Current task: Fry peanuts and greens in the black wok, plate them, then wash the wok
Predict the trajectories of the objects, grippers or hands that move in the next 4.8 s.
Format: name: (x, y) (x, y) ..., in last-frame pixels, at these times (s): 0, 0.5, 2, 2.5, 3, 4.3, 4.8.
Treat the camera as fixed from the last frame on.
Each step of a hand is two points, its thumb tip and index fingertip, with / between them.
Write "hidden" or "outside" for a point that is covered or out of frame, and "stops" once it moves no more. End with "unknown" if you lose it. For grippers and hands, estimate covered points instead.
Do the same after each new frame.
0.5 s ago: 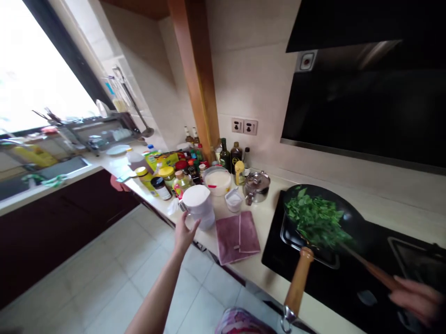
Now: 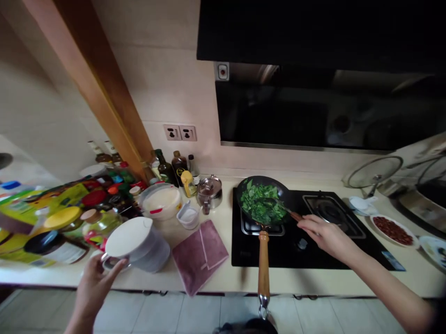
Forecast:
metal spatula with wooden handle: (290, 212) (306, 219) (316, 202) (303, 210) (289, 230) stops
clear water pitcher with white lid: (155, 245) (168, 243) (242, 198) (193, 224) (142, 251) stops
chopped leafy greens: (262, 203) (272, 205) (290, 203) (270, 204) (265, 204) stops
right hand: (310, 232)/(301, 232) (329, 223)/(323, 222) (351, 203)/(340, 205) (320, 231)/(312, 226) (307, 248)/(298, 232) (200, 213)/(200, 217) (203, 213)/(205, 218)

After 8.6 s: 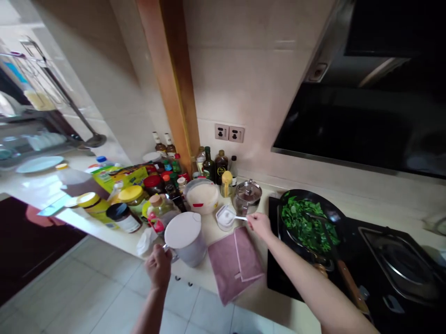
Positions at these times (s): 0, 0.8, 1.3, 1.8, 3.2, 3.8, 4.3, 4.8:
metal spatula with wooden handle: (340, 263) (334, 251) (356, 238) (347, 225) (343, 216) (346, 246) (336, 236) (363, 239)
chopped leafy greens: (309, 223) (309, 223) (316, 215) (305, 221) (297, 222) (310, 220) (307, 219) (312, 225)
right hand: (243, 213)/(245, 222) (373, 287)/(349, 273) (397, 267)/(381, 260) (366, 241)/(356, 234) (377, 214)/(371, 214) (386, 286)/(368, 282) (383, 271)/(363, 265) (408, 264)/(392, 258)

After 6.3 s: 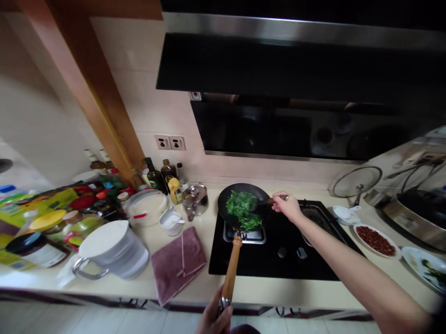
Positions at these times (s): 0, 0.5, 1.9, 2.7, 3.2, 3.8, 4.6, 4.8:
metal spatula with wooden handle: (268, 201) (266, 201) (278, 239) (256, 206) (258, 217) (274, 193) (260, 223) (266, 238)
right hand: (278, 196)/(273, 197) (277, 195)/(276, 196) (300, 252)/(283, 254) (267, 218)/(262, 217) (275, 226)/(268, 228) (279, 188)/(280, 188) (281, 250)/(271, 253) (282, 250)/(274, 255)

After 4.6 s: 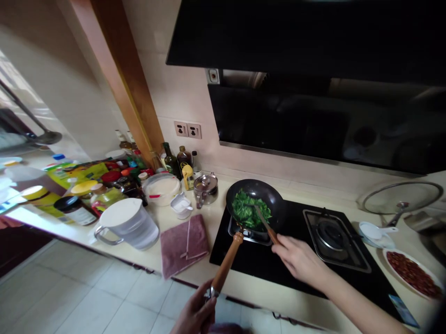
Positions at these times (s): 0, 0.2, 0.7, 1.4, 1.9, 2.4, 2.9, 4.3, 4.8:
metal spatula with wooden handle: (268, 228) (272, 246) (273, 244) (270, 227) (291, 224) (297, 205) (259, 218) (280, 201) (277, 233)
right hand: (289, 265)/(277, 265) (289, 264)/(279, 267) (294, 266)/(281, 269) (289, 251)/(277, 253) (305, 240)/(296, 246) (300, 200)/(298, 201) (274, 231)/(265, 229) (290, 194)/(292, 196) (305, 260)/(290, 258)

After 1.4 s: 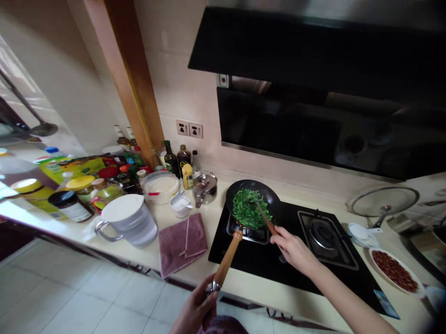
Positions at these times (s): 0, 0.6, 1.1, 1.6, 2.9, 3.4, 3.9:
metal spatula with wooden handle: (268, 223) (289, 219) (293, 203) (258, 214) (277, 200) (275, 228) (284, 235)
right hand: (285, 244)/(274, 246) (301, 232)/(293, 238) (296, 198)/(294, 199) (272, 226)/(264, 225) (287, 193)/(288, 195) (301, 251)/(287, 250) (305, 256)/(288, 256)

